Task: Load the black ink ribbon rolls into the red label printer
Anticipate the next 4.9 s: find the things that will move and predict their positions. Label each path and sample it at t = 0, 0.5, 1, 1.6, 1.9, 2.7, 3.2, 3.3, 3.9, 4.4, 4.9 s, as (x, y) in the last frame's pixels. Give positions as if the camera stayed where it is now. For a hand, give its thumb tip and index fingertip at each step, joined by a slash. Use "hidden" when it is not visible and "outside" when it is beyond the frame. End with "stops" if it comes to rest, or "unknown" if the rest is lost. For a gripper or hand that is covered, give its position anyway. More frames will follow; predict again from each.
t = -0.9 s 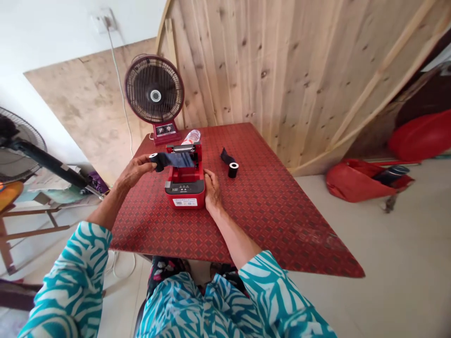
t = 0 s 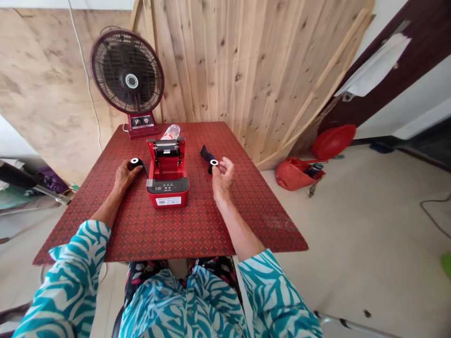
black ink ribbon roll: (213, 166) (218, 167) (185, 169) (162, 168) (166, 169) (171, 176) stops
left hand: (141, 167)/(136, 165) (130, 160)/(125, 156) (174, 191)/(170, 165) (162, 175)/(166, 166) (167, 174)/(171, 168) (168, 180)/(168, 182) (164, 180)/(167, 175) (164, 180)/(168, 179) (163, 176)/(168, 171) (163, 164)/(166, 162) (167, 179)/(173, 171)
right hand: (213, 168)/(219, 159) (212, 166)/(215, 164) (182, 171)/(187, 163) (207, 164)/(207, 160) (205, 170)/(203, 165) (184, 143)/(183, 138) (188, 144)/(184, 140) (191, 148)/(187, 143) (194, 165)/(190, 161) (193, 167)/(187, 166) (192, 167)/(186, 166)

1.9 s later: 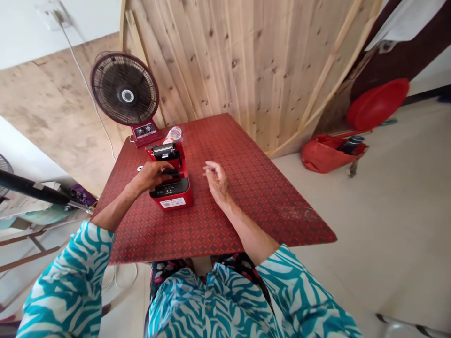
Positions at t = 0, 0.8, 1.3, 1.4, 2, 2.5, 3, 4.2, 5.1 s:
black ink ribbon roll: (170, 173) (172, 179) (173, 179) (173, 179) (172, 176) (173, 175) (176, 176) (183, 158) (168, 168)
left hand: (170, 177)/(174, 171) (169, 184)/(171, 185) (166, 184)/(170, 179) (166, 184)/(171, 182) (166, 180)/(172, 174) (165, 169)/(169, 166) (173, 182)/(178, 173) (168, 167)/(166, 155) (169, 176)/(167, 175)
right hand: (206, 168)/(205, 163) (180, 145)/(180, 141) (184, 146)/(182, 142) (188, 149)/(186, 145) (197, 165)/(193, 161) (196, 167)/(191, 166) (195, 167)/(190, 167) (189, 159)/(182, 158) (199, 158)/(195, 159)

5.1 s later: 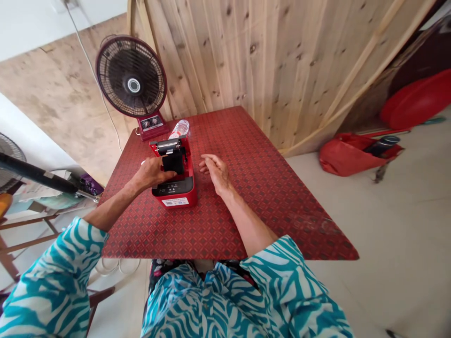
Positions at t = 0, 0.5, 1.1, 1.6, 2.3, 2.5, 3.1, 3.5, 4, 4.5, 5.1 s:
red label printer with black lid: (173, 176) (173, 176) (173, 176) (173, 176) (175, 183) (179, 181) (182, 181) (181, 181) (181, 178) (182, 178) (175, 178)
black ink ribbon roll: (173, 164) (173, 172) (172, 176) (172, 176) (172, 176) (172, 176) (172, 176) (172, 176) (172, 176) (172, 176) (177, 170)
left hand: (173, 173)/(171, 172) (173, 171)/(173, 170) (169, 191)/(173, 189) (170, 205)/(176, 198) (155, 186)/(157, 177) (159, 171)/(159, 165) (162, 180)/(165, 166) (163, 187)/(165, 166) (163, 188)/(165, 166) (168, 179)/(173, 177) (176, 175)/(178, 169)
right hand: (206, 155)/(202, 156) (204, 161)/(199, 159) (203, 165)/(199, 163) (194, 138)/(192, 138) (191, 168)/(190, 159) (191, 168)/(192, 159) (197, 169)/(196, 160) (200, 171)/(196, 163) (200, 171)/(198, 164) (199, 169)/(197, 164) (196, 168)/(192, 162)

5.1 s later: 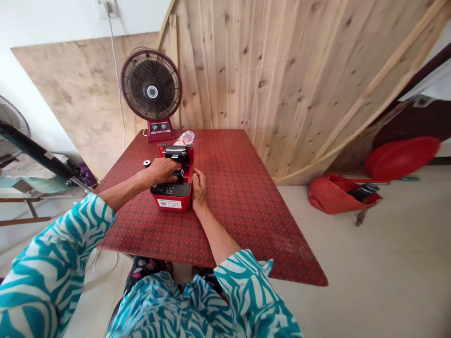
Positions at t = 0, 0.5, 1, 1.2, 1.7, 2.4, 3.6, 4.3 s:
black ink ribbon roll: (147, 164) (147, 164) (147, 164) (147, 164) (148, 167) (141, 170) (176, 176) (174, 180)
black ink ribbon roll: (177, 173) (136, 166) (125, 175) (126, 174) hidden hidden (127, 173) (127, 173)
left hand: (174, 177)/(178, 172) (136, 168)/(139, 160) (132, 177)/(126, 172) (133, 175)/(128, 167) (147, 168)/(151, 163) (151, 163)/(156, 157) (176, 179)/(185, 177) (174, 183)/(179, 185)

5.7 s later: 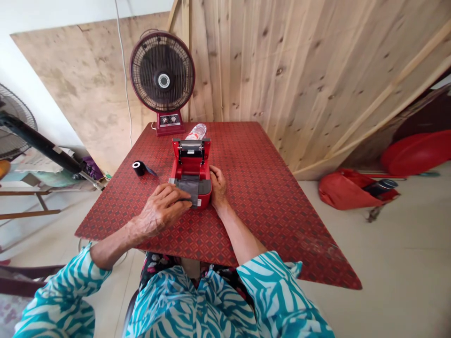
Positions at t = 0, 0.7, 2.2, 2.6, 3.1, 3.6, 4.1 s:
left hand: (186, 207)/(192, 207) (181, 202)/(192, 198) (168, 177)/(170, 170) (175, 168)/(173, 161) (185, 180)/(185, 176) (192, 197)/(194, 180) (192, 193)/(193, 191)
right hand: (210, 172)/(207, 167) (210, 172)/(207, 167) (214, 170)/(207, 173) (209, 170)/(209, 165) (216, 163)/(210, 160) (218, 159)/(209, 158) (218, 157)/(208, 157)

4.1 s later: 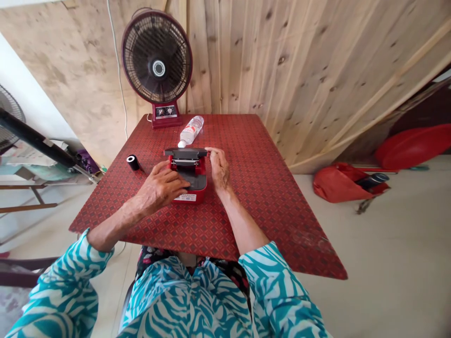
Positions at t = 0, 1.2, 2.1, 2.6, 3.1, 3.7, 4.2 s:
left hand: (186, 189)/(188, 186) (169, 163)/(165, 153) (168, 170)/(173, 160) (169, 179)/(173, 159) (169, 179)/(174, 159) (181, 166)/(185, 162) (186, 172)/(188, 171)
right hand: (213, 151)/(204, 151) (205, 163)/(205, 158) (209, 168)/(207, 163) (210, 169)/(208, 163) (210, 169)/(207, 164) (208, 167)/(204, 161) (206, 165)/(201, 158)

